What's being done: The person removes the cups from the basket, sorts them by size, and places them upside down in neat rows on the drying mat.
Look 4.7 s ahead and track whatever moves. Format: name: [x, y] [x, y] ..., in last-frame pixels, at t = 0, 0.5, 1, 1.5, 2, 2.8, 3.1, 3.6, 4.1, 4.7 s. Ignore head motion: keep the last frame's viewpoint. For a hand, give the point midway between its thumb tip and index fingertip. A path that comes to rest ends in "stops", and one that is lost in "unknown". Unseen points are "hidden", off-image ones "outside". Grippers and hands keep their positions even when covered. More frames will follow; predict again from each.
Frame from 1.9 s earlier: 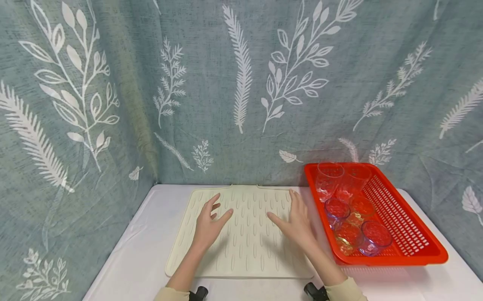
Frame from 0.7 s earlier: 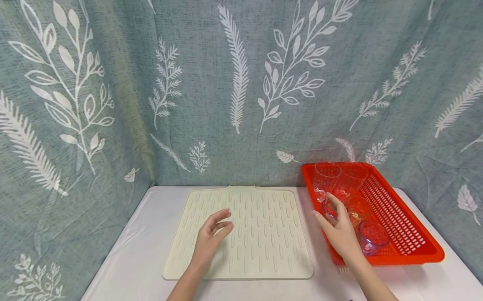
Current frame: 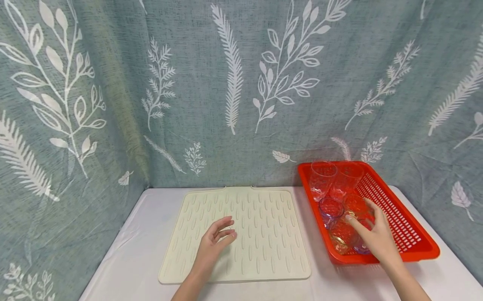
small blue glass cup: [363, 239] [363, 239] [363, 239] [365, 235] [365, 236] [369, 228] [370, 222] [360, 212] [331, 210] [294, 222]
right hand: [344, 204] [354, 215] [354, 227] [351, 232] [352, 232] [355, 225] [358, 218] [346, 207] [317, 205] [280, 218]

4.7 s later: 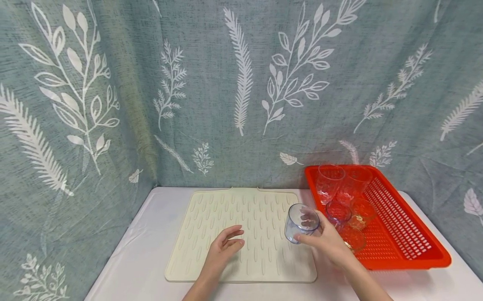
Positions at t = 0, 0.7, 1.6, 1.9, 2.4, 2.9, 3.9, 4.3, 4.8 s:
small blue glass cup: [301, 223] [277, 238] [266, 247] [263, 248] [262, 249] [261, 245] [255, 237] [251, 234] [241, 227]
left hand: [233, 229] [238, 230] [249, 236] [251, 239] [249, 238] [240, 232] [233, 226] [228, 227] [217, 225]
right hand: [287, 219] [264, 234] [254, 246] [252, 248] [250, 248] [255, 235] [253, 231] [249, 228] [239, 221]

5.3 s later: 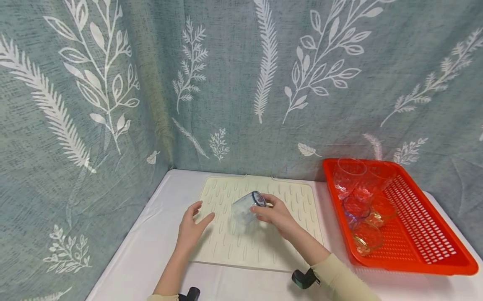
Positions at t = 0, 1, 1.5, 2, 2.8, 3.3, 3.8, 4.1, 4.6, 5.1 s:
small blue glass cup: [248, 206] [230, 189] [226, 186] stops
left hand: [200, 206] [189, 213] [189, 213] unknown
right hand: [246, 199] [222, 182] [217, 178] [215, 179] [227, 183] [247, 189] [266, 198] [286, 199] [330, 193] [355, 200]

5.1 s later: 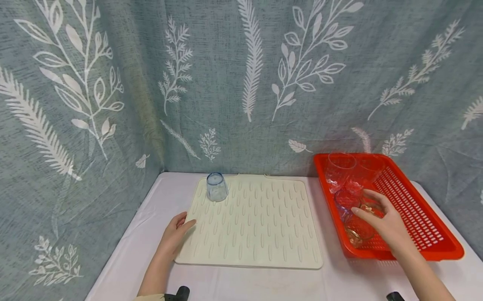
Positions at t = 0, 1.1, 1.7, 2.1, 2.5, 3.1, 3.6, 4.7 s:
small green glass cup: [358, 232] [358, 232] [359, 231] [360, 231] [361, 229] [358, 221] [360, 210] [306, 213]
right hand: [346, 196] [351, 225] [345, 227] [346, 226] [344, 225] [347, 216] [351, 204] [297, 208]

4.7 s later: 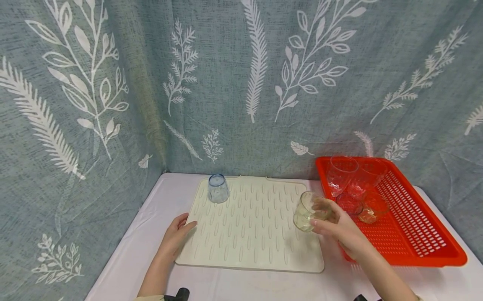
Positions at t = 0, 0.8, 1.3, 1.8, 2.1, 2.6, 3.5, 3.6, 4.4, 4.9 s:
small green glass cup: [309, 212] [288, 228] [283, 233] [276, 233] [274, 236] [272, 237] [269, 228] [268, 227] [266, 228] [263, 224]
left hand: [184, 215] [194, 213] [231, 213] [252, 220] [257, 224] [259, 227] [245, 217] [245, 216] [243, 217] [234, 214]
right hand: [300, 207] [277, 224] [272, 227] [263, 232] [260, 235] [258, 237] [264, 221] [264, 222] [264, 223] [262, 220]

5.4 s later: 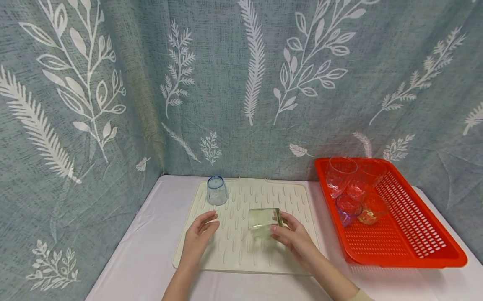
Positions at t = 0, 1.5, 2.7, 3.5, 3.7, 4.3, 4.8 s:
small green glass cup: [265, 222] [253, 199] [245, 192] stops
left hand: [208, 214] [180, 223] stops
right hand: [263, 217] [249, 190] [235, 184] [236, 186] [239, 186] [255, 188] [296, 194]

